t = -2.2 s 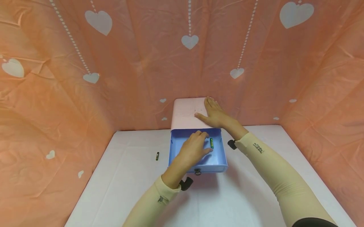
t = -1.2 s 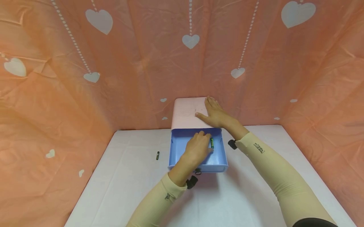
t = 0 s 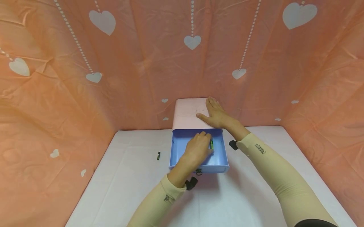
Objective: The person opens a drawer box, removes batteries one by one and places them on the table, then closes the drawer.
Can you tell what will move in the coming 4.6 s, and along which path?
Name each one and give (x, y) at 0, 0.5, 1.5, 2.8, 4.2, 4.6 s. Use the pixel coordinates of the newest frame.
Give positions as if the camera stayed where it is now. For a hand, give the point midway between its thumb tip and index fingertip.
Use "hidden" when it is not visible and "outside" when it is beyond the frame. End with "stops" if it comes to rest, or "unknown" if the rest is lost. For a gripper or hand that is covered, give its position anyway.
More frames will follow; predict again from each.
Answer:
green and yellow battery: (212, 144) (212, 144) (184, 137) (166, 138) (157, 147) (155, 151)
left hand: (210, 146) (211, 146) (183, 139) (165, 139) (155, 148) (153, 151)

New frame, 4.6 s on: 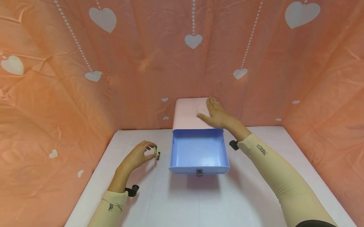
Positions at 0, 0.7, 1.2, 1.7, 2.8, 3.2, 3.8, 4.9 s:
left hand: (153, 151) (153, 155) (154, 156) (154, 156) (154, 157) (154, 156) (154, 153) (163, 148)

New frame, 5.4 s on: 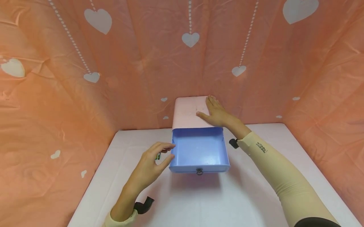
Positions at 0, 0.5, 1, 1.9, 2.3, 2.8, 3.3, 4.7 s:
left hand: (173, 153) (187, 165) (196, 176) (193, 181) (194, 180) (196, 180) (198, 179) (199, 171)

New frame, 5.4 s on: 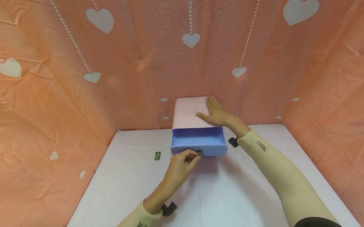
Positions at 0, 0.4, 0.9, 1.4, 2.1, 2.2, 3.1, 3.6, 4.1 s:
blue plastic drawer: (198, 143) (198, 141) (198, 137) (198, 135) stops
left hand: (197, 158) (198, 152) (198, 146) (198, 142) (198, 138) (198, 137) (197, 137) (195, 141) (192, 147)

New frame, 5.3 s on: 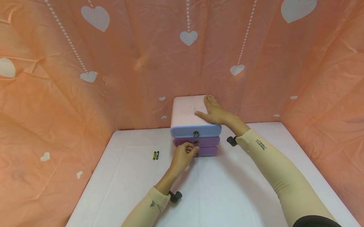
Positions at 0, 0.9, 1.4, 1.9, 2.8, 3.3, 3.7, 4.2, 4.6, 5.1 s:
purple plastic drawer: (197, 142) (197, 142) (197, 142) (197, 143) (197, 145) (197, 145) (197, 146) (197, 148) stops
left hand: (195, 149) (195, 147) (194, 147) (195, 149) (194, 152) (194, 153) (194, 155) (195, 159) (194, 162) (194, 165)

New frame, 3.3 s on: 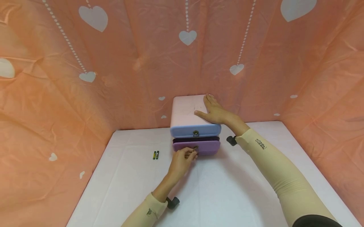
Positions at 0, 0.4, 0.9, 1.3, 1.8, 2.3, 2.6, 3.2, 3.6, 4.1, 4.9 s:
purple plastic drawer: (197, 145) (197, 146) (197, 147) (196, 148) (196, 150) (195, 152) (195, 153) (196, 155) (197, 156) (197, 158) (197, 160)
left hand: (194, 153) (194, 155) (194, 159) (194, 162) (194, 165) (193, 170) (193, 173) (194, 179) (195, 182) (195, 184) (195, 188)

